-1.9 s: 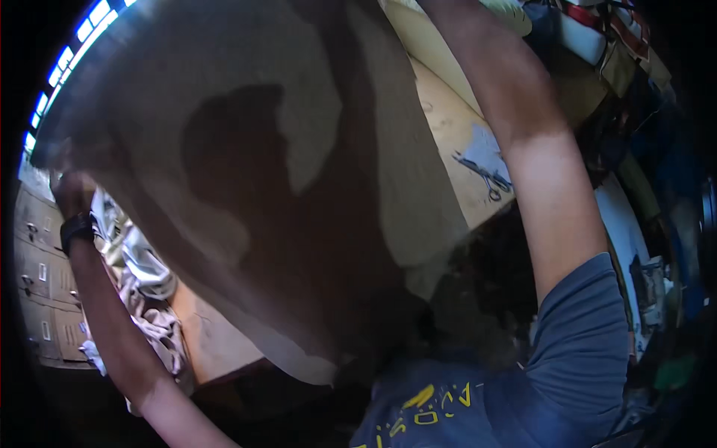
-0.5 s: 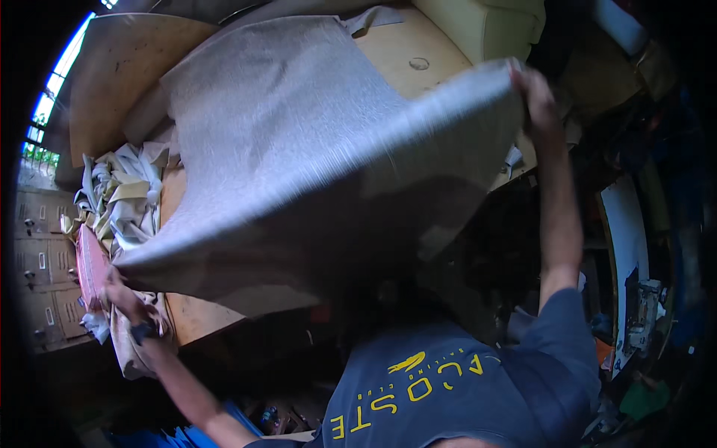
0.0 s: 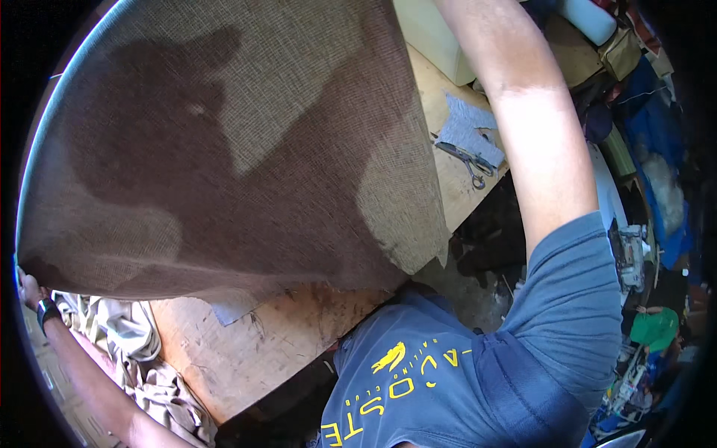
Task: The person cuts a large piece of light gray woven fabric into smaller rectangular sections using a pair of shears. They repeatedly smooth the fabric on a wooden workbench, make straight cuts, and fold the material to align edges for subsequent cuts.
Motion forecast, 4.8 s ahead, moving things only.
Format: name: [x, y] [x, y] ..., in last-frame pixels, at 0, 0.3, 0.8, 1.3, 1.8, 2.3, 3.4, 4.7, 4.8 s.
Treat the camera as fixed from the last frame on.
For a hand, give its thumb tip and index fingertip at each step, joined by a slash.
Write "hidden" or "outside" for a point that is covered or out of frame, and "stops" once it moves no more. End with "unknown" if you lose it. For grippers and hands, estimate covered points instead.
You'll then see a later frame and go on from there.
large light gray woven fabric: [235, 157] [244, 156] [277, 184] [296, 185] [295, 204] [321, 220] [297, 203] [313, 246] [308, 246]
metal shears: [467, 160] [467, 160] [467, 160] [467, 160] [467, 160] [467, 160] [467, 160] [479, 299] [472, 314]
right hand: outside outside [410, 154]/[413, 160] [448, 247]/[449, 240] [419, 262]/[421, 254] [456, 249]/[448, 253] [465, 251]/[466, 251] [473, 309]/[480, 313] [470, 324]/[476, 326]

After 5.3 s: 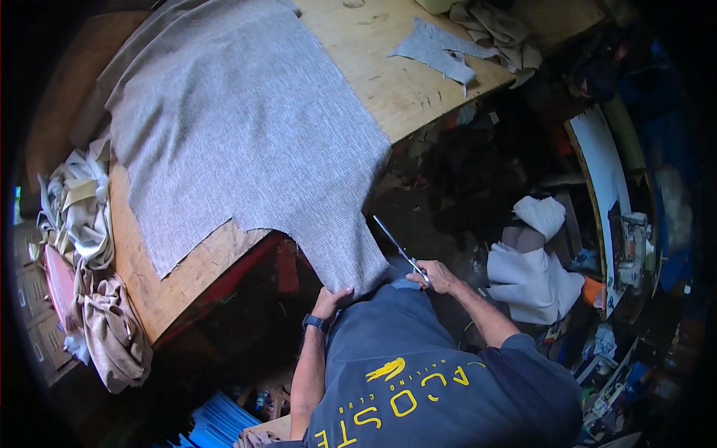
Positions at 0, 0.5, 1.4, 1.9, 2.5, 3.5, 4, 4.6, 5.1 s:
large light gray woven fabric: [252, 134] [254, 135] [247, 124] [242, 122] [240, 123] [235, 109] [232, 104] [226, 107] [223, 101]
metal shears: [406, 256] [382, 247] [378, 244] [365, 223] [342, 189] [320, 151] [306, 124] [295, 105] [287, 90]
left hand: [350, 288]/[348, 282] [345, 292]/[342, 286] [348, 292]/[345, 284] [348, 291]/[345, 287] [338, 279]/[330, 275] [279, 189]/[259, 175] [281, 192]/[260, 177] stops
right hand: [407, 278]/[420, 279] [379, 271]/[391, 266] [371, 259]/[385, 263] [357, 243]/[372, 244] [341, 217]/[361, 226] [319, 182]/[343, 195] [306, 160]/[331, 172] [296, 137]/[319, 151] [286, 119]/[307, 135]

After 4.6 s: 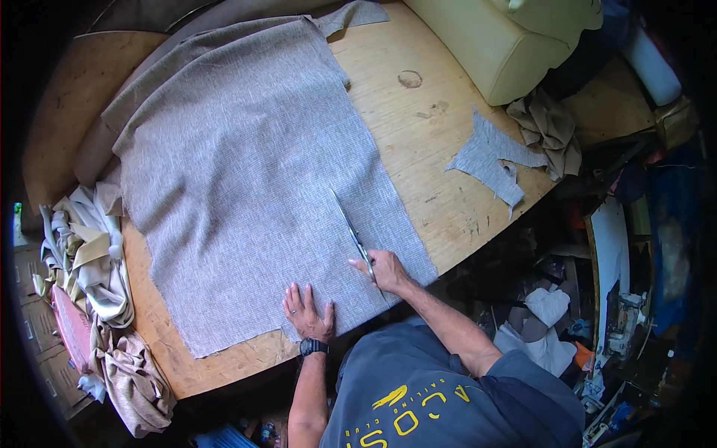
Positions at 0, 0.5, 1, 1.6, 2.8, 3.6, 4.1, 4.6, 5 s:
large light gray woven fabric: [263, 196] [258, 186] [253, 186] [248, 180] [254, 196] [288, 231] [285, 224] [284, 217] [278, 211]
metal shears: [356, 239] [348, 219] [336, 196] [318, 157] [397, 216] [465, 343] [409, 321] [389, 297] [388, 293]
left hand: [330, 304]/[308, 287] [331, 305]/[309, 288] [333, 305]/[311, 290] [334, 305]/[311, 289] [308, 293]/[307, 293] [371, 380]/[369, 374] [321, 301]/[305, 285] [320, 309]/[303, 293] [321, 311]/[304, 295]
right hand: [351, 262]/[370, 272] [339, 240]/[357, 252] [328, 213]/[347, 228] [309, 173]/[329, 190] [413, 244]/[416, 239] [464, 356]/[473, 353] [408, 342]/[422, 349] [385, 317]/[400, 322] [382, 314]/[397, 320]

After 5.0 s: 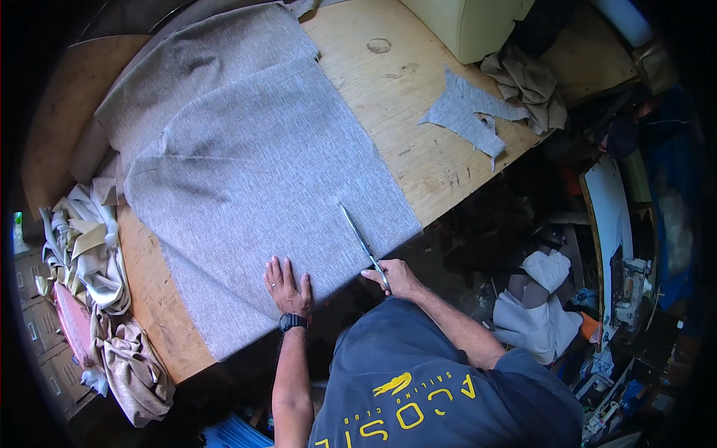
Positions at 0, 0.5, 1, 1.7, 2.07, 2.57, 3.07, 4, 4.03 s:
large light gray woven fabric: [258, 179] [254, 170] [249, 170] [243, 158] [259, 176] [265, 196] [258, 188] [252, 163] [251, 161]
metal shears: [369, 252] [355, 228] [336, 196] [325, 179] [400, 183] [438, 255] [438, 290] [433, 297] [431, 295]
left hand: [304, 276]/[286, 261] [306, 279]/[287, 263] [307, 279]/[288, 264] [306, 280]/[288, 264] [258, 291]/[241, 290] [301, 345]/[295, 343] [319, 358]/[312, 357] [385, 297]/[384, 291] [386, 298]/[384, 292]
right hand: [364, 273]/[381, 282] [349, 248]/[370, 259] [330, 218]/[352, 229] [321, 202]/[341, 213] [413, 209]/[417, 198] [444, 275]/[451, 269] [438, 312]/[448, 305] [427, 327]/[442, 317] [426, 327]/[441, 317]

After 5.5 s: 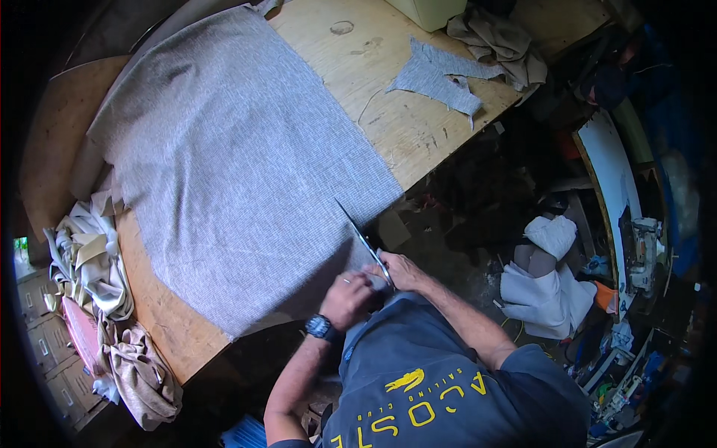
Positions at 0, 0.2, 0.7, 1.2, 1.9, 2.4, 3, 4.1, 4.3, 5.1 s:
large light gray woven fabric: [247, 174] [242, 168] [237, 164] [236, 156] [233, 155] [230, 151] [230, 150] [218, 137] [213, 136] [219, 141]
metal shears: [369, 246] [366, 241] [355, 223] [337, 198] [327, 186] [314, 168] [305, 153] [271, 101] [266, 99] [254, 72]
left hand: [364, 298]/[372, 288] [304, 245]/[296, 232] [280, 233]/[264, 219] [282, 235]/[266, 221] [284, 236]/[267, 223] [285, 237]/[268, 223] [286, 241]/[269, 225] [293, 248]/[274, 231] [295, 248]/[275, 233] [296, 250]/[278, 236]
right hand: [367, 270]/[384, 268] [364, 267]/[384, 273] [350, 246]/[372, 256] [331, 220]/[356, 231] [323, 211]/[348, 217] [309, 191]/[335, 199] [298, 173]/[323, 185] [264, 119]/[286, 128] [257, 111]/[280, 124] [246, 85]/[265, 94]

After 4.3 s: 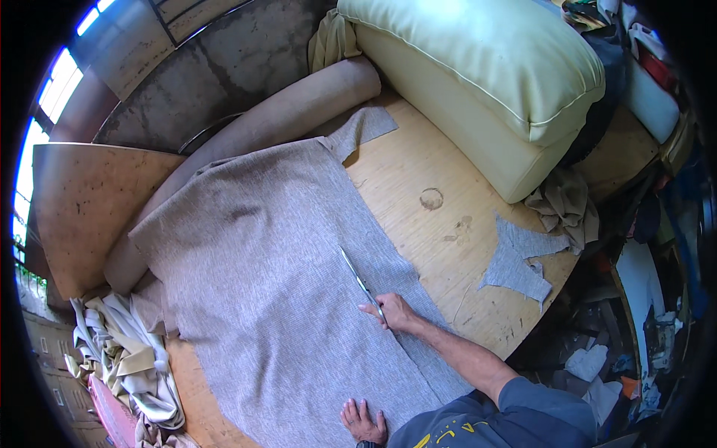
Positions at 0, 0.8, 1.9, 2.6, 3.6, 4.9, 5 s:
large light gray woven fabric: [291, 297] [295, 299] [291, 294] [331, 331] [341, 356] [299, 351] [289, 341]
metal shears: [365, 290] [347, 250] [323, 217] [461, 284] [531, 431] [511, 384] [502, 388]
left hand: [382, 415]/[364, 403] [383, 416]/[366, 405] [384, 417]/[366, 406] [371, 408]/[354, 396] [415, 378]/[420, 372] outside outside
right hand: [359, 306]/[380, 318] [340, 267]/[359, 278] [316, 228]/[334, 240] [475, 312]/[481, 304] outside [515, 406]/[523, 393] [510, 407]/[519, 392]

